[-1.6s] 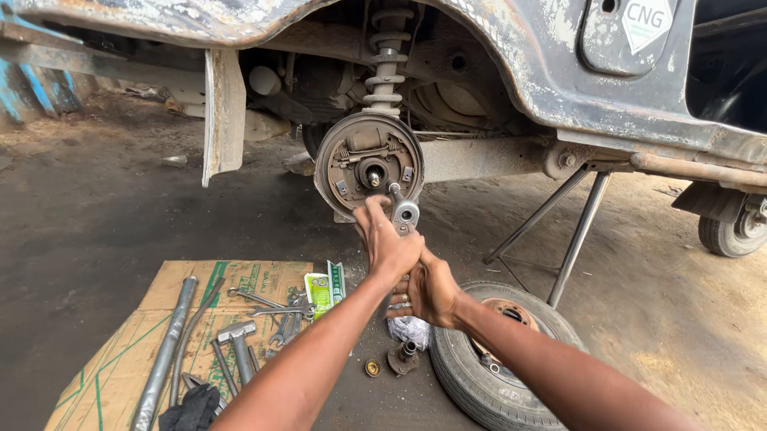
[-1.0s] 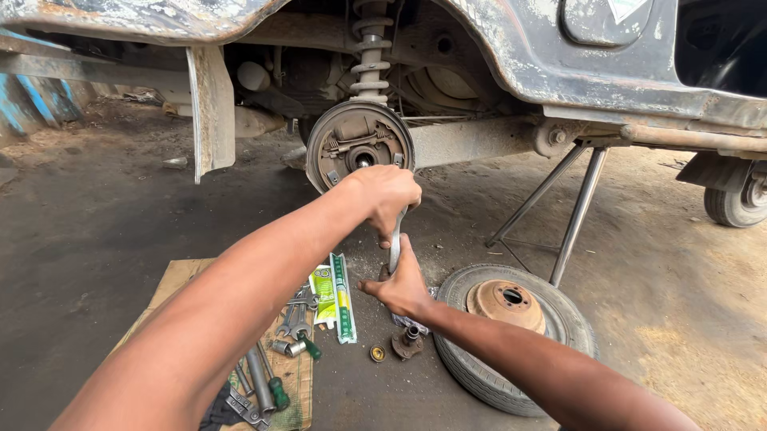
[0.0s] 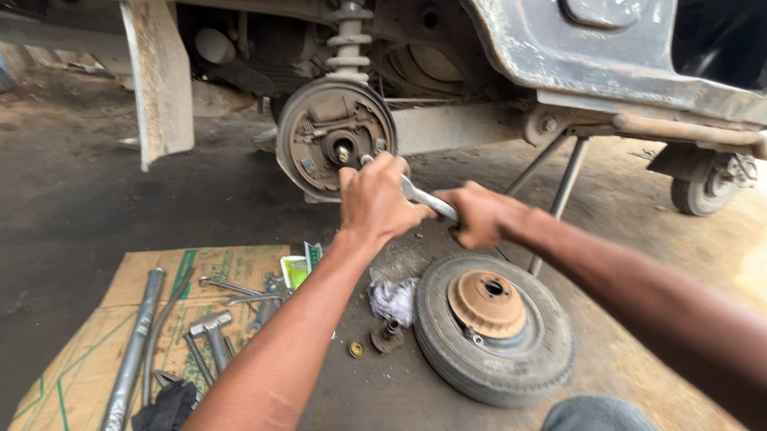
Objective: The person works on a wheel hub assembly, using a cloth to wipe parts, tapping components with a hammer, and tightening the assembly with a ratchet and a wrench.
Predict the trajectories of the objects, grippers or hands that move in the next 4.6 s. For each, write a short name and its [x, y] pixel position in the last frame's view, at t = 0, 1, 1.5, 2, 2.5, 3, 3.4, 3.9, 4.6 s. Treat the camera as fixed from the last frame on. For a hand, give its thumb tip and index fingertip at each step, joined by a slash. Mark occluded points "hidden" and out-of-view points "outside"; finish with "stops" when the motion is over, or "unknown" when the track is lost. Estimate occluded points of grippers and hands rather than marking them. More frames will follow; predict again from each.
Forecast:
steel ratchet wrench with socket extension: [422, 198] [442, 161] [438, 158] [438, 166] [385, 128] [345, 103] [369, 159] [362, 148] [357, 145]
left hand: [437, 210]/[404, 177] [422, 177]/[420, 165] [411, 174]/[408, 167] [411, 201]/[409, 190] [414, 153]/[404, 165] [374, 119]/[380, 134] [376, 36]/[357, 6] [357, 166]/[326, 111] [354, 166]/[318, 102]
right hand: [464, 230]/[440, 216] [472, 158]/[483, 146] [472, 154]/[476, 128] [473, 116]/[492, 125] [344, 64]/[358, 52] [316, 30]/[318, 66] [383, 172]/[366, 172] [382, 153]/[378, 153] [380, 164]/[362, 154]

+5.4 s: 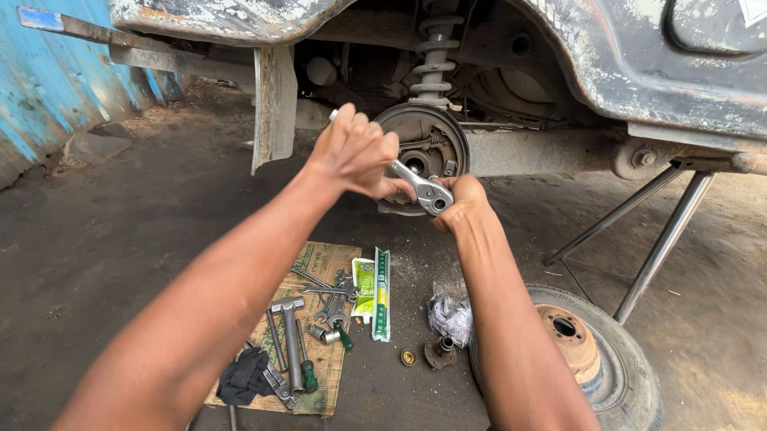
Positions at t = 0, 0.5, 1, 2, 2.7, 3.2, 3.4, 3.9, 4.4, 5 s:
steel ratchet wrench with socket extension: [405, 175] [391, 218] [389, 216] [484, 246] [468, 236] [485, 249] [490, 252] [504, 230] [515, 202] [478, 137]
left hand: [411, 196]/[361, 159] [399, 241]/[352, 234] [371, 239]/[360, 238] [516, 251]/[528, 256] [505, 225]/[506, 256] [456, 253]/[447, 227] [457, 252]/[446, 238] [471, 225]/[471, 218] [477, 215]/[472, 214] [478, 170]/[465, 190]
right hand: [442, 185]/[437, 179] [450, 177]/[445, 180] [425, 175]/[435, 180] [428, 191]/[435, 201] [537, 240]/[485, 250] [587, 257]/[538, 259] [587, 262]/[548, 273] [623, 244]/[602, 255] [643, 146]/[644, 162] outside/[534, 7]

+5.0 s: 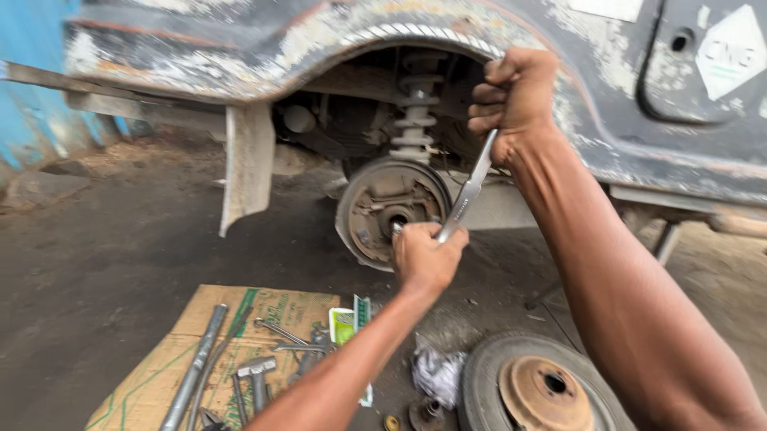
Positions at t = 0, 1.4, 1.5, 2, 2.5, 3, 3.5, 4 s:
steel ratchet wrench with socket extension: [465, 200] [430, 264] [430, 238] [432, 227] [429, 222] [410, 224] [379, 268] [378, 263]
left hand: [466, 231]/[452, 250] [456, 229]/[446, 184] [421, 260]/[429, 197] [425, 239]/[427, 184] [422, 241]/[419, 179] [412, 246]/[388, 195] [399, 284]/[341, 269] [349, 319]/[324, 289]
right hand: [504, 71]/[519, 78] [436, 243]/[414, 240] [437, 241]/[416, 240] [469, 238]/[453, 251] [440, 229]/[441, 229] [428, 225]/[431, 228] [437, 233]/[426, 241] [429, 234]/[441, 249]

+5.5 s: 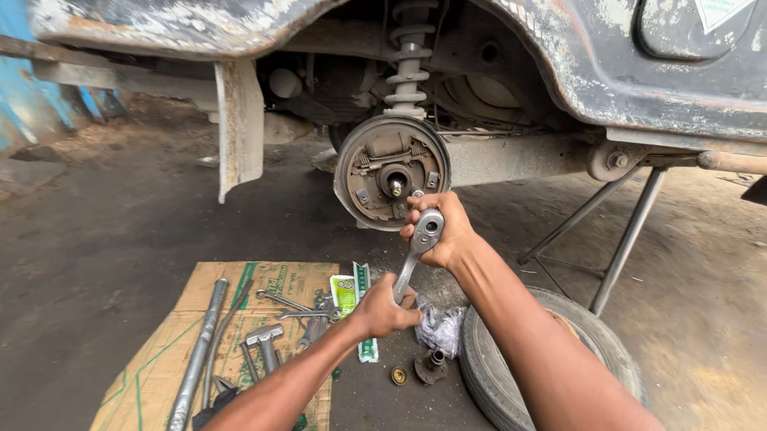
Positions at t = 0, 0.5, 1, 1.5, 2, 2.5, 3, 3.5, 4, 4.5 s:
steel ratchet wrench with socket extension: [410, 263] [422, 266] [467, 264] [465, 244] [451, 267] [451, 273] [461, 268] [479, 270] [470, 267] [467, 269]
hammer with steel pipe handle: [268, 354] [268, 354] [268, 354] [268, 354] [268, 354] [268, 354] [268, 354] [264, 367] [263, 377] [254, 375]
left hand: [418, 314]/[403, 300] [435, 309]/[424, 313] [505, 279]/[498, 295] [504, 254]/[499, 264] [489, 264]/[476, 282] [387, 260]/[373, 266] [270, 387]/[261, 376] [281, 392]/[255, 375] [280, 390]/[264, 389] [277, 388]/[250, 387]
right hand: [415, 200]/[416, 198] [418, 207]/[412, 204] [420, 211]/[420, 218] [456, 193]/[467, 227] [475, 265]/[450, 299] [468, 262]/[445, 301] [472, 303]/[476, 303] [462, 313]/[481, 317] [467, 319]/[485, 320] [472, 326]/[481, 323]

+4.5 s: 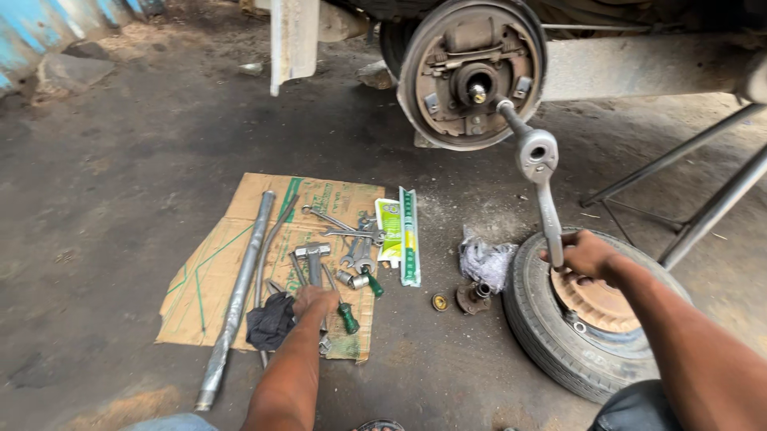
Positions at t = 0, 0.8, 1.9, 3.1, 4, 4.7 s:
steel ratchet wrench with socket extension: [545, 198] [522, 189] [517, 186] [510, 193] [505, 178] [503, 161]
hammer with steel pipe handle: [316, 280] [478, 321] [645, 295] [605, 305] [576, 269] [555, 242]
left hand: [332, 297]/[307, 294] [442, 309]/[440, 317] [549, 196]/[556, 152] [552, 194]/[554, 149] [557, 197]/[551, 153] [552, 224]/[549, 159]
right hand: [541, 258]/[549, 256] [564, 275]/[579, 295] [685, 311]/[689, 330] [634, 319]/[623, 334] [589, 286]/[577, 301] [568, 279]/[551, 292]

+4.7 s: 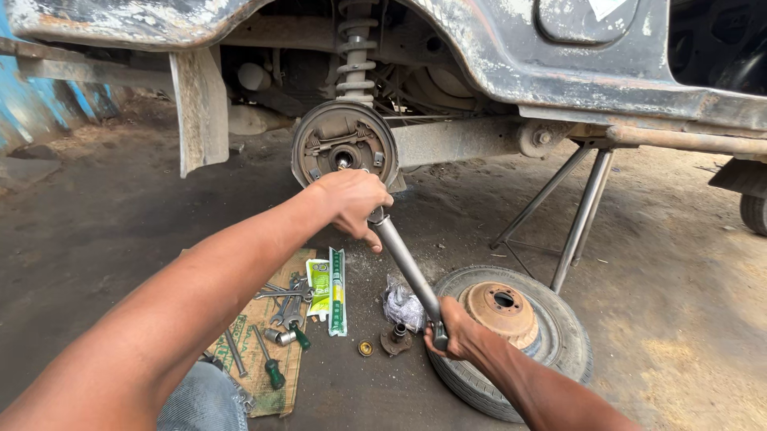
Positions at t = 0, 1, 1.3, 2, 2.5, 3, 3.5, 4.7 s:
steel ratchet wrench with socket extension: [378, 215] [394, 205] [399, 202] [404, 199] [399, 197] [388, 201] [395, 188] [383, 184]
hammer with steel pipe handle: [412, 275] [446, 259] [457, 249] [472, 233] [483, 210] [481, 172] [483, 164] [356, 47]
left hand: [372, 259]/[372, 212] [376, 224]/[378, 209] [385, 225]/[384, 203] [388, 216]/[387, 197] [393, 208]/[386, 190] [399, 200]/[383, 186] [403, 205]/[396, 185] [377, 154]/[372, 168]
right hand: [439, 306]/[429, 320] [480, 281]/[474, 292] [502, 267]/[494, 275] [566, 232]/[524, 235] [585, 194]/[544, 197] [581, 114]/[558, 139] [600, 106]/[569, 118] outside

